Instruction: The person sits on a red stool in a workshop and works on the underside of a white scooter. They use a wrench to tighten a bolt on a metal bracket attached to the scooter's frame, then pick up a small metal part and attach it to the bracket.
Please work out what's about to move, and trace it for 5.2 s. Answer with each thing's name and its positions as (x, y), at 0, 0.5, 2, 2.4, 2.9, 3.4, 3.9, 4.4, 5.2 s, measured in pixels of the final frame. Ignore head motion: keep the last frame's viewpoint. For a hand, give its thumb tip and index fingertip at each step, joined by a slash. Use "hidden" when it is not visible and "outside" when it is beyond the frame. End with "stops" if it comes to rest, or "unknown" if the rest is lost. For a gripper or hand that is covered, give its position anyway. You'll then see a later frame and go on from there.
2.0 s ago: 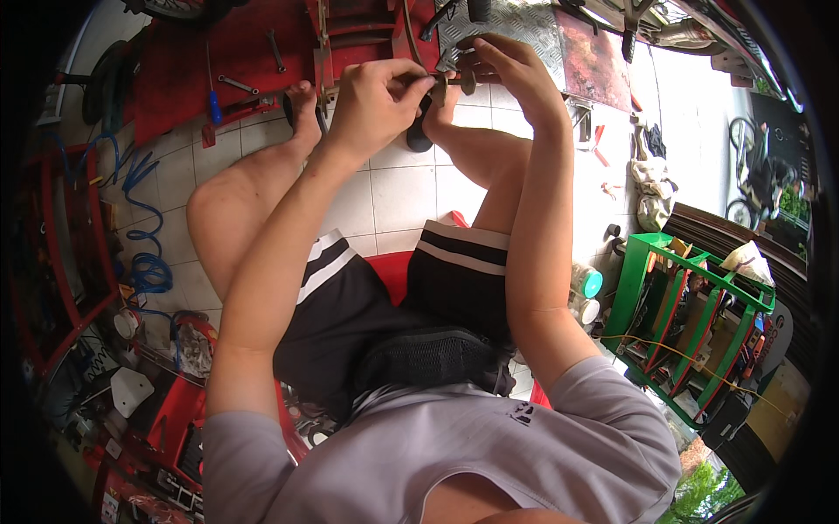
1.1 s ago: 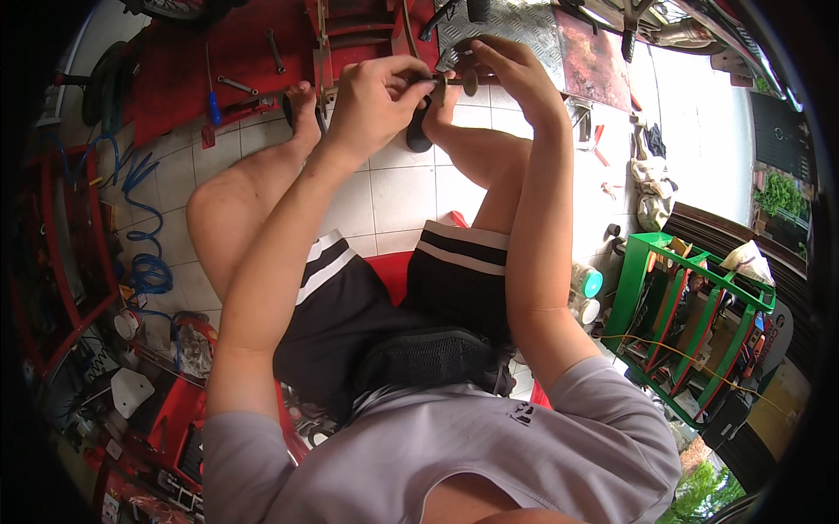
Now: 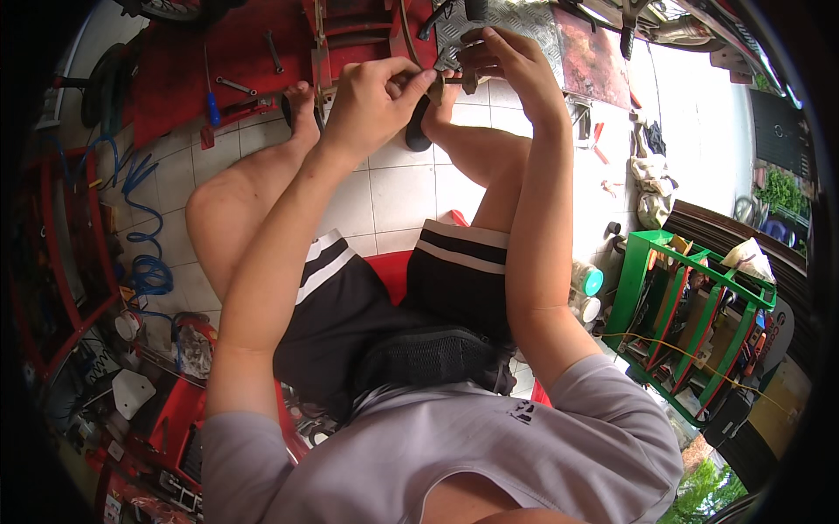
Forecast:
right hand: (482, 31)/(463, 41) (478, 34)/(459, 43) (504, 20)/(491, 13) (465, 54)/(458, 60) (488, 22)/(458, 38) (504, 19)/(474, 27) (528, 14)/(496, 21) (503, 18)/(478, 28) (484, 29)/(465, 42)

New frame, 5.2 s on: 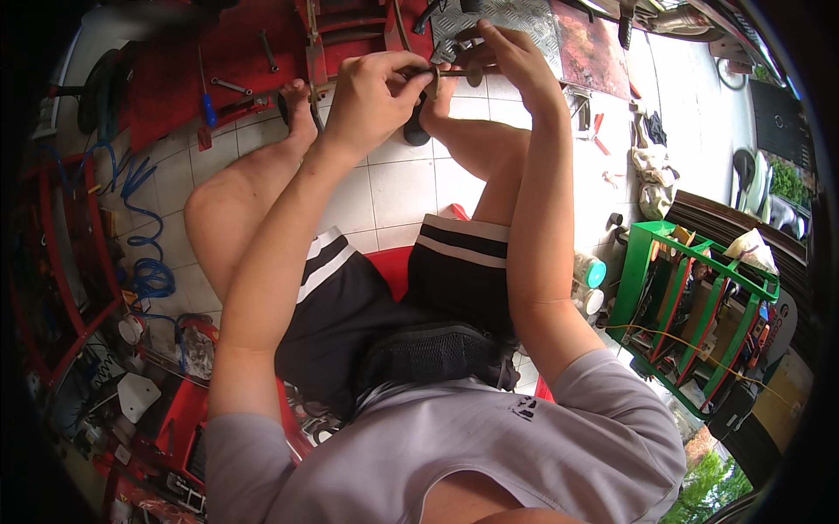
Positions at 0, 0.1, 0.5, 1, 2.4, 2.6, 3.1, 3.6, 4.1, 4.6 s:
threaded metal bolt with a round knob head: (459, 73) (458, 74) (460, 73) (460, 74) (460, 74) (462, 73) (461, 73) (486, 73) (456, 70) (461, 72)
left hand: (428, 73)/(425, 64) (430, 71)/(425, 64) (432, 74)/(427, 67) (427, 77)/(427, 65) (427, 74)/(423, 69) (429, 71)/(426, 65) (432, 74)/(426, 70) (459, 75)/(454, 72) (435, 70)/(432, 62) (444, 82)/(434, 66)
right hand: (480, 21)/(461, 35) (472, 28)/(453, 46) (482, 25)/(457, 42) (477, 30)/(458, 49) (488, 23)/(470, 48) (484, 29)/(466, 54) (495, 31)/(478, 48) (566, 107)/(576, 102) (465, 34)/(460, 67) (488, 32)/(477, 60)

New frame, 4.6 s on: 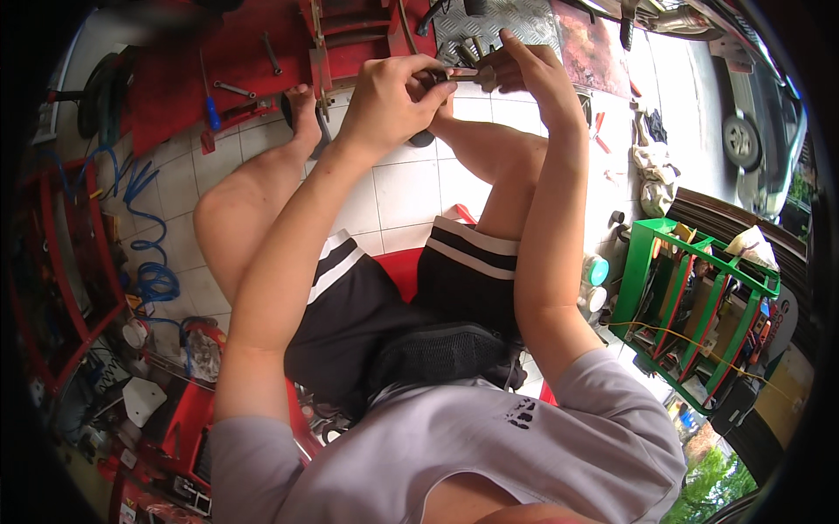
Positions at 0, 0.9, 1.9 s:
right hand: (495, 36)/(483, 64) (491, 49)/(480, 71) (476, 69)/(467, 76)

